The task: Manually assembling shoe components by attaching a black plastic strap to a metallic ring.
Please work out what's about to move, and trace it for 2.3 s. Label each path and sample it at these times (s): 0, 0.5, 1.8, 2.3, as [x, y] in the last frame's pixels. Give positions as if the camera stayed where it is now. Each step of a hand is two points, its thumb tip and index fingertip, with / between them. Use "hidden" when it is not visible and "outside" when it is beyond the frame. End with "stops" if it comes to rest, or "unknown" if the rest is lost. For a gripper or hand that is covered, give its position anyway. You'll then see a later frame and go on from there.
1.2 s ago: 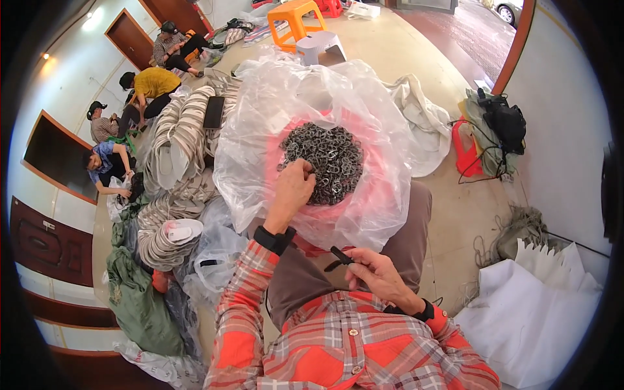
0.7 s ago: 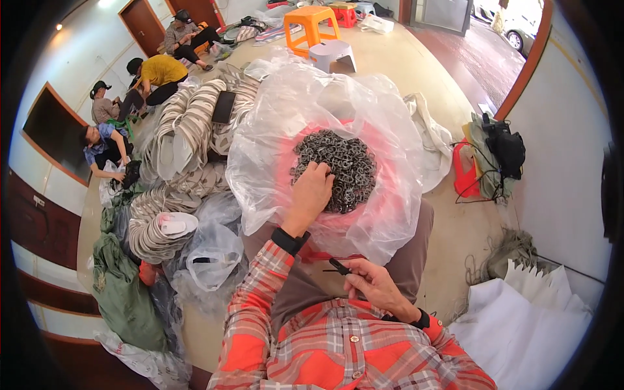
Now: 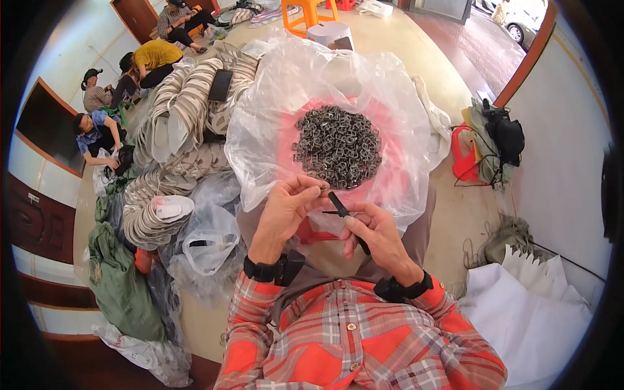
black plastic strap: [340, 207] [331, 225] [324, 245] [327, 236]
small metal ring: [325, 191] [321, 214] [331, 244] hidden
left hand: [315, 186]/[318, 182] [320, 222]/[320, 209] [324, 250]/[324, 240] [330, 245]/[327, 235]
right hand: [351, 220]/[344, 210] [344, 233]/[337, 227] [336, 243]/[338, 232] [327, 247]/[329, 235]

